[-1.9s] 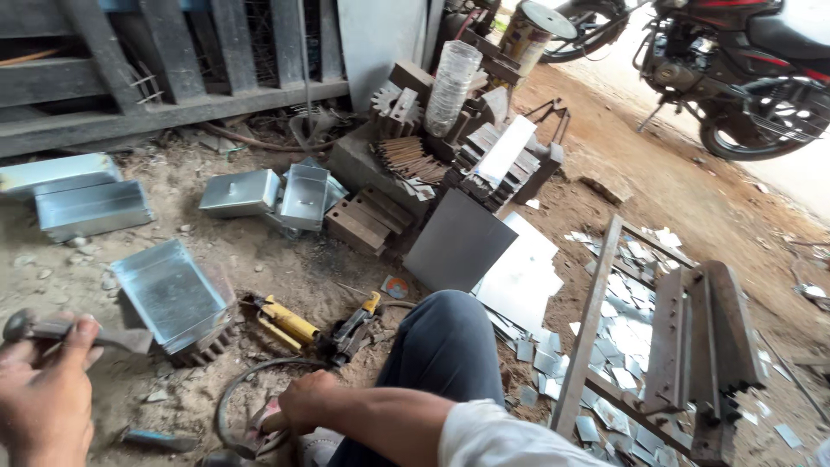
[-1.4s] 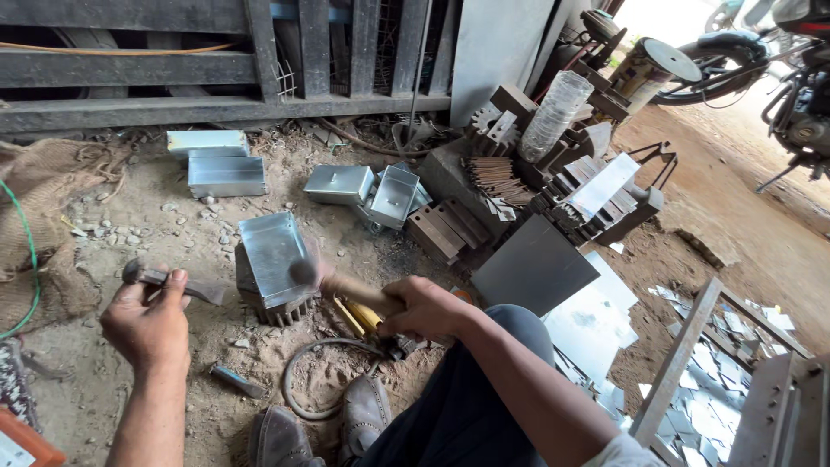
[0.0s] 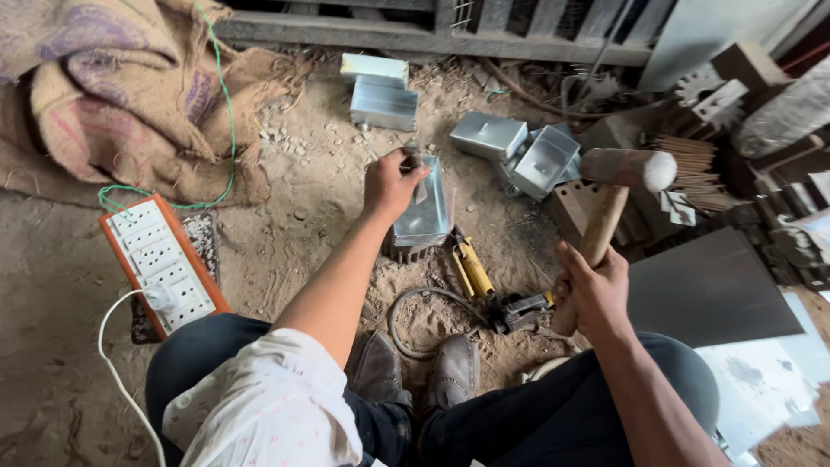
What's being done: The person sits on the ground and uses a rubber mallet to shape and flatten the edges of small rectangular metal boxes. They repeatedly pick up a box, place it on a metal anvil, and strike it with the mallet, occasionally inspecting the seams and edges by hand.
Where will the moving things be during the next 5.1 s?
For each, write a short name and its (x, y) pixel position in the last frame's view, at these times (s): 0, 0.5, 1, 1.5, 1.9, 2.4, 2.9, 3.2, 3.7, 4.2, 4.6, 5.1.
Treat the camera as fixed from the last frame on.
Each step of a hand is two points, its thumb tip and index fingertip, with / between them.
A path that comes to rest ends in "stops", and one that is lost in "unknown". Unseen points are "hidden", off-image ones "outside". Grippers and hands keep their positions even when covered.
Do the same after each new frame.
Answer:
wooden-handled hammer: (606, 217) (591, 217) (590, 221) (584, 225) (580, 224) (581, 223) (583, 221) (588, 222) (586, 176) (585, 112) (592, 180) (618, 190)
steel chisel with mushroomed head: (414, 171) (423, 172) (423, 172) (426, 173) (424, 172) (427, 174) (427, 175) (429, 175) (430, 179) (409, 166) (416, 168) (422, 175)
left hand: (428, 170)/(418, 165) (431, 185)/(420, 179) (431, 186)/(421, 182) (434, 187)/(423, 182) (433, 187)/(421, 185) (434, 189)/(425, 184) (435, 190)/(426, 184) (436, 190)/(429, 181) (436, 193)/(429, 185) (422, 174)/(415, 169) (422, 173)/(420, 164) (429, 188)/(423, 181)
right hand: (564, 245)/(574, 256) (560, 255)/(566, 264) (561, 259)/(566, 268) (553, 264)/(561, 267) (550, 264)/(557, 268) (550, 263)/(558, 268) (554, 262)/(561, 266) (576, 254)/(571, 271) (585, 168)/(565, 193) (560, 164)/(547, 197) (547, 220)/(549, 232) (566, 221)/(565, 230)

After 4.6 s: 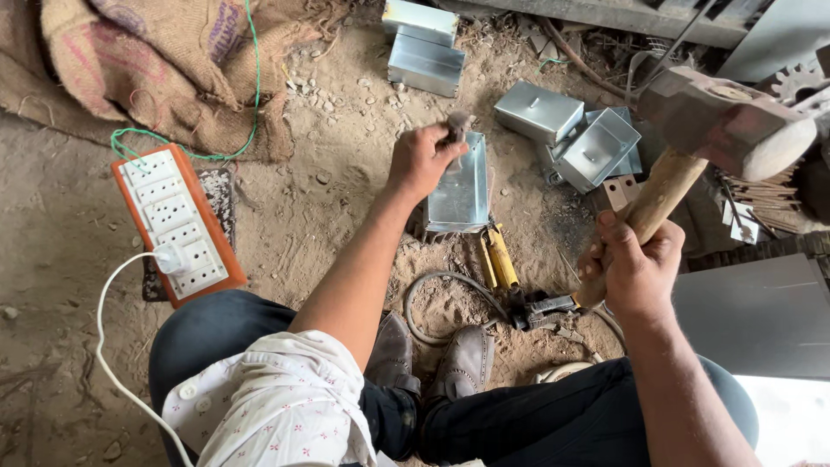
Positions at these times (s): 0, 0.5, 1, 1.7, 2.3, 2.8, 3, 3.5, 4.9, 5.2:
wooden-handled hammer: (674, 175) (709, 193) (740, 190) (535, 162) (727, 148) outside outside (603, 125) (476, 320) (460, 304)
steel chisel with mushroomed head: (456, 136) (461, 144) (468, 145) (468, 146) (463, 146) (467, 149) (466, 151) (456, 141) (426, 266) (397, 296)
left hand: (462, 143)/(461, 132) (468, 159)/(462, 151) (469, 165)/(462, 157) (470, 160)/(462, 152) (466, 164)/(458, 151) (471, 167)/(464, 155) (471, 170)/(464, 158) (463, 157)/(451, 145) (429, 283)/(424, 279) (385, 304)/(386, 294)
right hand: (608, 217)/(608, 231) (634, 222)/(631, 232) (663, 215)/(655, 233) (524, 191)/(531, 214) (634, 191)/(628, 201) (754, 155)/(713, 173) (575, 149)/(574, 163) (550, 195)/(555, 201) (499, 326)/(513, 322) (485, 316)/(483, 307)

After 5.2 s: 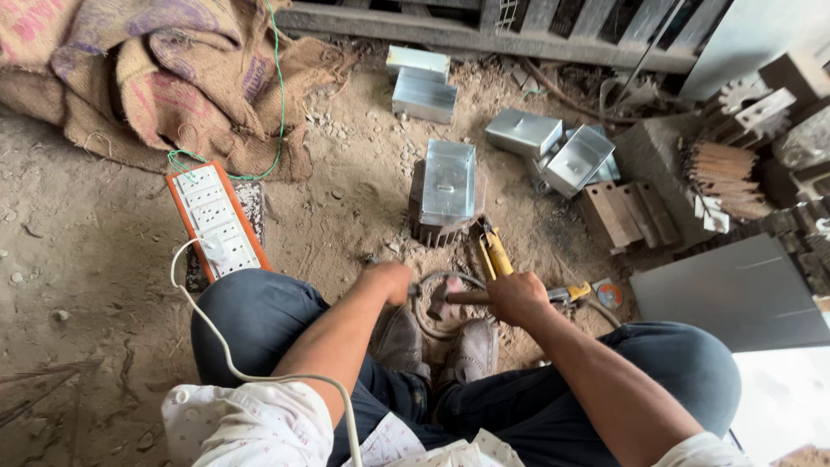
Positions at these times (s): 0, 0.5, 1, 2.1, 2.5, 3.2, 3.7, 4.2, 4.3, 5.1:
wooden-handled hammer: (467, 297) (504, 248) stops
steel chisel with mushroomed head: (410, 291) (412, 282) (414, 270) stops
left hand: (400, 298)/(400, 291) (502, 243)/(488, 201) (530, 310)/(534, 261) (531, 315)/(536, 253) (527, 317)/(537, 254) (526, 322)/(537, 256) (529, 323)/(538, 257) (529, 322)/(537, 257) (528, 322)/(537, 257) (525, 316)/(529, 236)
right hand: (490, 305)/(487, 299) (480, 264)/(473, 230) (475, 270)/(448, 248) (469, 283)/(445, 248) (467, 281)/(448, 250) (468, 277)/(444, 251) (469, 278)/(445, 249) (468, 279)/(446, 251) (468, 280)/(447, 250) (471, 272)/(464, 220)

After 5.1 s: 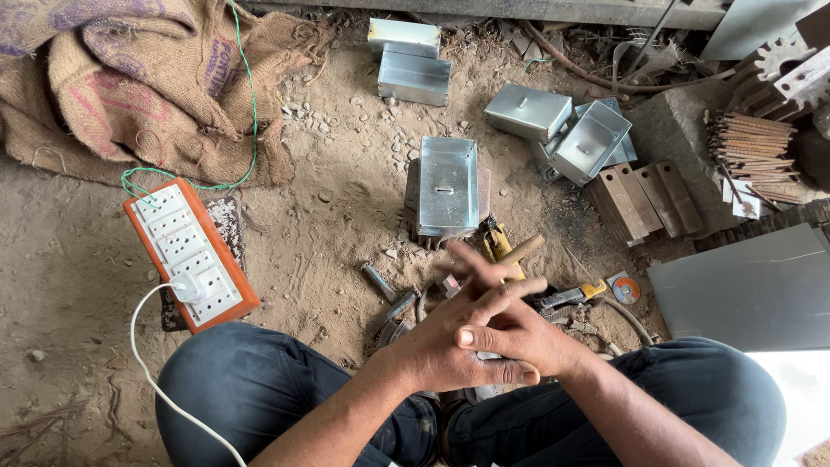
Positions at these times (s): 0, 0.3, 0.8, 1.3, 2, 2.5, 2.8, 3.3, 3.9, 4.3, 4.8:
left hand: (534, 379)/(536, 274) (468, 258)/(454, 227) (460, 261)/(457, 254) (459, 261)/(450, 264) (461, 260)/(449, 255) (457, 264)/(451, 260) (456, 262)/(448, 257) (461, 261)/(451, 259) (457, 264)/(448, 256) (460, 260)/(451, 257) (460, 264)/(455, 256)
right hand: (466, 326)/(457, 246) (501, 286)/(488, 235) (477, 321)/(461, 261) (467, 344)/(462, 264) (474, 341)/(459, 262) (466, 353)/(460, 267) stops

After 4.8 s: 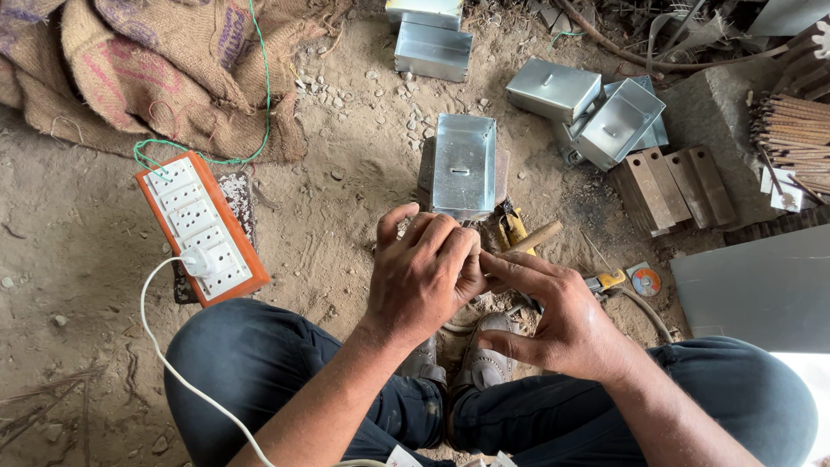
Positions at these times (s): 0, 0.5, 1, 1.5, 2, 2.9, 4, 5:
open rectangular sheet-metal box: (464, 165) (464, 165) (464, 165) (464, 165) (464, 165) (462, 171) (520, 205) (496, 206)
left hand: (476, 249)/(471, 241) (471, 248)/(465, 240) (477, 246)/(471, 243) (473, 248)/(468, 247) (462, 249)/(453, 250) (433, 243)/(417, 233) (447, 202)/(410, 160) (429, 194)/(425, 194)
right hand: (482, 346)/(477, 254) (484, 349)/(472, 253) (483, 347)/(483, 250) (478, 343)/(479, 249) (510, 314)/(521, 257) (455, 222)/(453, 219) (602, 185)/(576, 174) (590, 196)/(545, 180)

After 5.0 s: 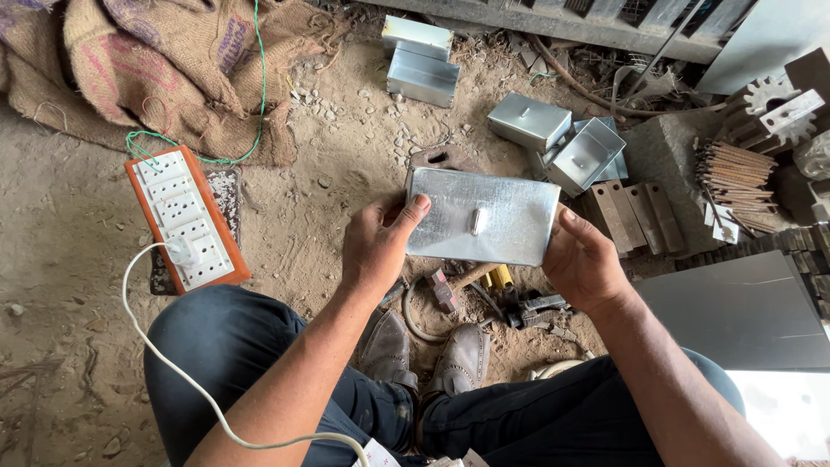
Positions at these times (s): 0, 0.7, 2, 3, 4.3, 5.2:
open rectangular sheet-metal box: (482, 218) (472, 216) (475, 218) (436, 190) (464, 221) (461, 226)
left hand: (423, 199)/(417, 201) (414, 196)/(406, 197) (422, 198)/(412, 194) (405, 219)/(403, 181) (425, 246)/(424, 180) (419, 235)/(423, 187)
right hand: (568, 211)/(528, 197) (554, 213)/(513, 199) (532, 231)/(518, 212) (477, 276)/(521, 218) (521, 279)/(505, 236) (507, 280)/(490, 251)

